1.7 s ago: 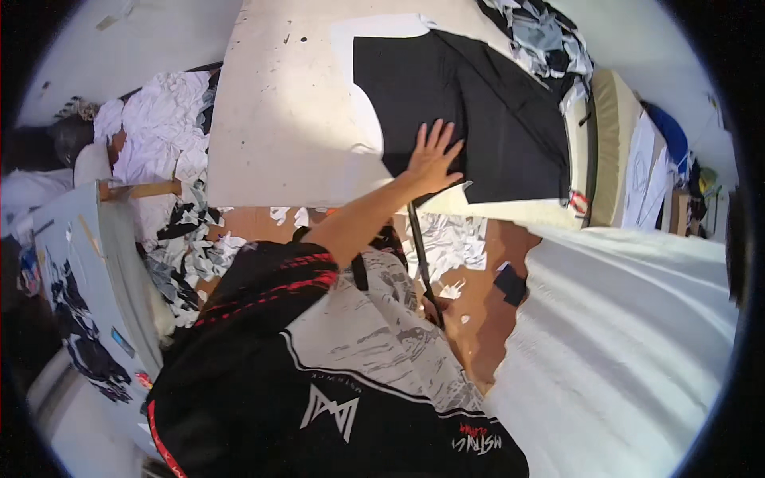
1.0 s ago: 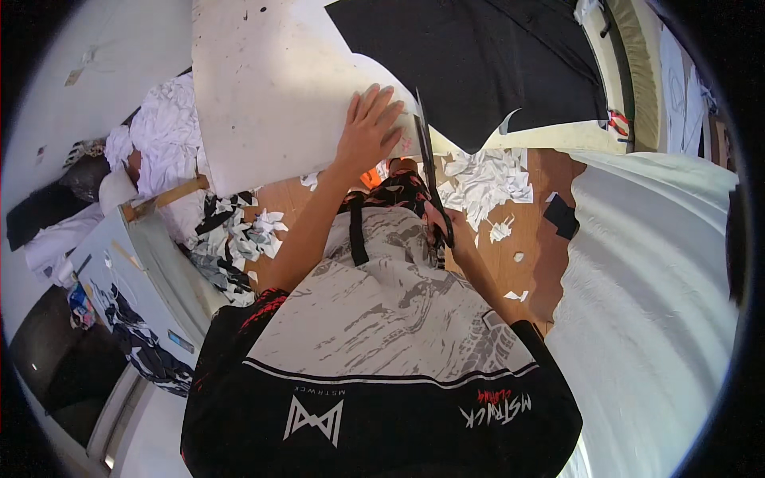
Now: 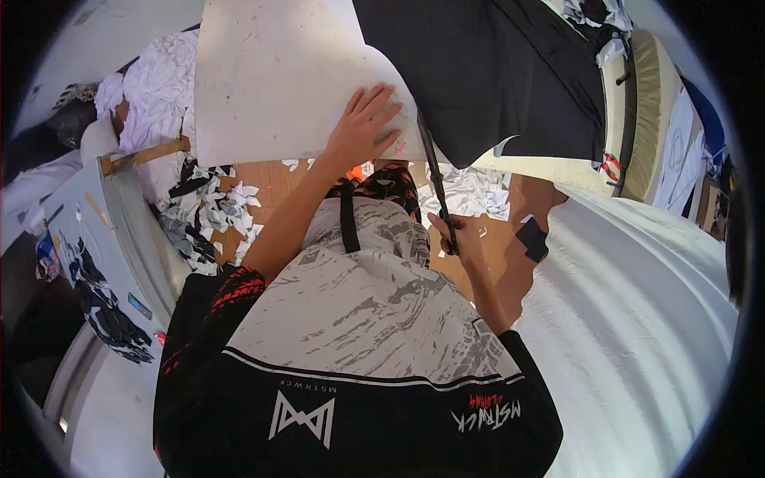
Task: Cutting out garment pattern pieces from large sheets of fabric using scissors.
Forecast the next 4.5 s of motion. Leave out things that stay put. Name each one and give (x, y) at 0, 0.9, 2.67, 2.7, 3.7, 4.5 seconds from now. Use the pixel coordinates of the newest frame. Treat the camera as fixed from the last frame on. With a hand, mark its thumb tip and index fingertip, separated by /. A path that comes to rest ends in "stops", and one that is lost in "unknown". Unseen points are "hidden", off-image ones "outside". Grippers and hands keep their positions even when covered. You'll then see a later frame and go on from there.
large black scissors: (436, 182) (445, 148) (449, 118) (449, 118) (438, 80) (367, 85)
left hand: (397, 132)/(401, 107) (400, 120)/(403, 94) (370, 80)/(359, 56) (370, 81)/(359, 57) (370, 91)/(352, 63) (319, 36)/(331, 15)
right hand: (431, 216)/(446, 236) (444, 180)/(457, 199) (473, 148)/(486, 160) (469, 146)/(482, 159) (461, 112)/(490, 113) (363, 120)/(376, 145)

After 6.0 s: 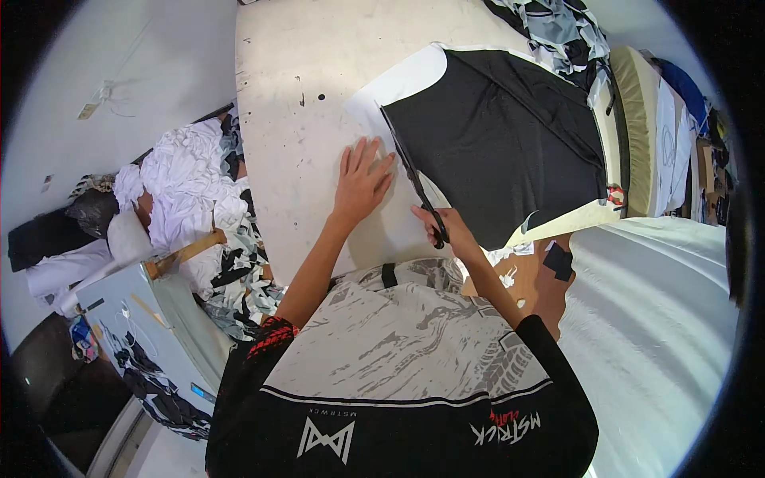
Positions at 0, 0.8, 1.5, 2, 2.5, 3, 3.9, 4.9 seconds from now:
large black scissors: (412, 177) (406, 164) (420, 145) (509, 175) (530, 196) (544, 174) (563, 100) (566, 245)
plain black fabric panel: (502, 137) (502, 137) (502, 137) (523, 143) (539, 172) (439, 204) (486, 96) (589, 198)
left hand: (389, 177)/(393, 156) (390, 176)/(393, 155) (400, 196)/(402, 177) (448, 200)/(441, 164) (457, 207)/(467, 178) (415, 182)/(407, 140) (378, 64)/(359, 40) (530, 240)/(535, 219)
right hand: (415, 209)/(433, 229) (407, 198)/(425, 218) (417, 182)/(425, 200) (489, 202)/(497, 216) (504, 221)/(511, 233) (527, 201)/(536, 211) (557, 122)/(566, 128) (577, 268)/(576, 275)

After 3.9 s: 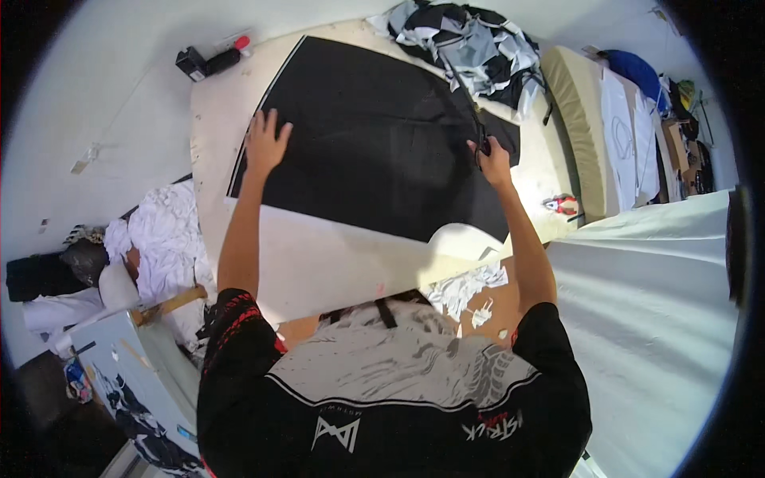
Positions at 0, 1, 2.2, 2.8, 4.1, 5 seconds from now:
large black scissors: (475, 117) (516, 266) (495, 259) (488, 251) (480, 229) (451, 220)
plain black fabric panel: (377, 137) (393, 152) stops
left hand: (288, 127)/(272, 108) (465, 269)/(465, 247) (463, 275)/(468, 254) (464, 280)/(469, 261) (454, 262)/(421, 251) (447, 271)/(410, 261)
right hand: (470, 141)/(484, 146) (533, 287)/(534, 294) (512, 280)/(522, 283) (507, 274)/(515, 273) (504, 242)/(516, 236) (481, 224)/(491, 212)

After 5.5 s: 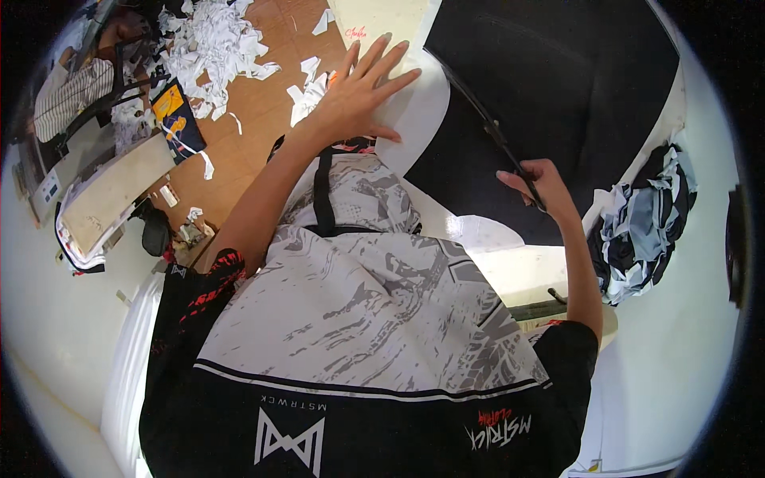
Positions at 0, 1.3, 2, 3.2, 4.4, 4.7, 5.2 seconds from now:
large black scissors: (493, 129) (423, 108) (415, 102) (424, 58) (440, 37) (445, 29) (463, 8)
long white fabric offcut: hidden (448, 38) (450, 39) outside stops
left hand: (397, 139)/(422, 74) (438, 32)/(432, 41) (432, 25)/(427, 33) outside (414, 13)/(433, 6) (416, 18)/(437, 11) (418, 18)/(442, 11)
right hand: (499, 175)/(521, 191) (390, 148)/(390, 171) (384, 134)/(380, 165) (388, 88)/(386, 113) (404, 63)/(401, 95) (409, 52)/(411, 86) (432, 28)/(431, 62)

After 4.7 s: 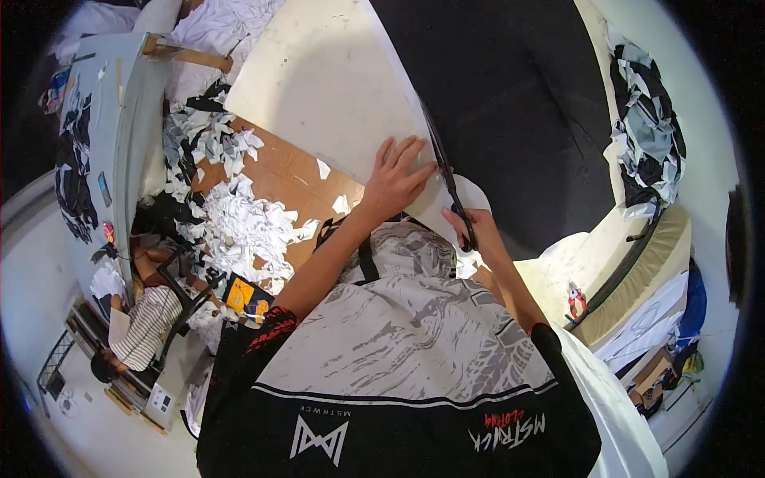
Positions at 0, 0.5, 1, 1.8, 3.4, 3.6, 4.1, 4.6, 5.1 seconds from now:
large black scissors: (446, 174) (444, 148) (439, 129) (421, 75) (384, 6) outside (412, 72) (575, 195) (587, 276)
plain black fabric panel: (508, 102) (508, 102) (508, 102) (508, 102) (508, 102) (508, 102) (508, 102) (508, 102) (492, 74)
long white fabric offcut: (471, 195) (471, 195) (471, 195) (471, 195) (471, 195) (471, 195) (470, 227) (520, 261) hidden
left hand: (423, 179)/(433, 167) (424, 177)/(434, 163) (425, 179)/(430, 170) (429, 181)/(436, 172) (430, 183)/(433, 174) (433, 184)/(437, 178) (439, 198)/(443, 181) (488, 280)/(503, 254) (506, 214)/(510, 168)
right hand: (442, 212)/(457, 230) (441, 185)/(456, 206) (433, 165)/(450, 187) (424, 109)/(441, 140) (367, 20)/(398, 42) (367, 11)/(396, 30) (393, 101)/(417, 127) (534, 211)/(527, 230) (563, 269)/(549, 280)

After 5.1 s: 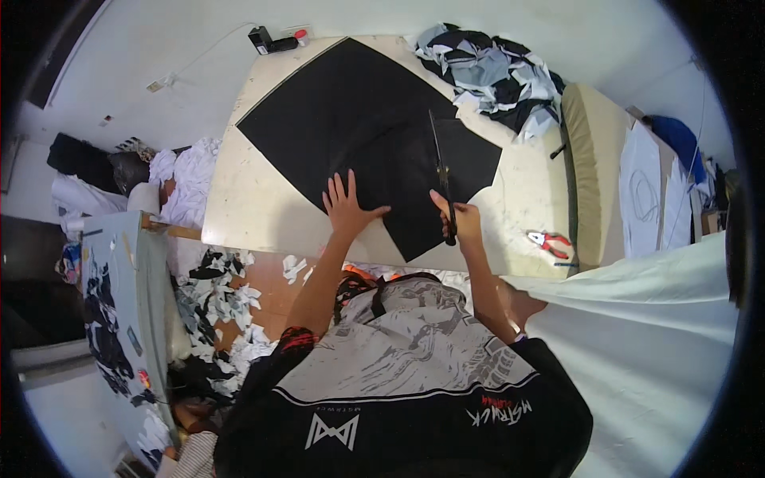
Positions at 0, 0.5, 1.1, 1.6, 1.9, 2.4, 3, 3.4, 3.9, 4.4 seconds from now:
large black scissors: (442, 176) (481, 168) (510, 171) (500, 175) (502, 175) (510, 181) (507, 195) stops
plain black fabric panel: (365, 137) (363, 169) (301, 110) (273, 75) stops
black fabric panel with logos: hidden hidden hidden (456, 49) (471, 39) (463, 27) (334, 90) (374, 106) (384, 104) (377, 145)
left hand: (384, 205)/(352, 172) (360, 186)/(353, 174) (388, 76)/(384, 59) (438, 54)/(438, 50) (447, 18)/(448, 15) outside unknown
right hand: (433, 196)/(444, 218) (472, 187)/(475, 210) (492, 189)/(495, 210) (485, 193)/(487, 211) (486, 194)/(489, 210) (501, 206)/(512, 201) (445, 77)/(447, 60) (522, 39)/(518, 26) (542, 152)/(539, 138) (457, 239)/(456, 234)

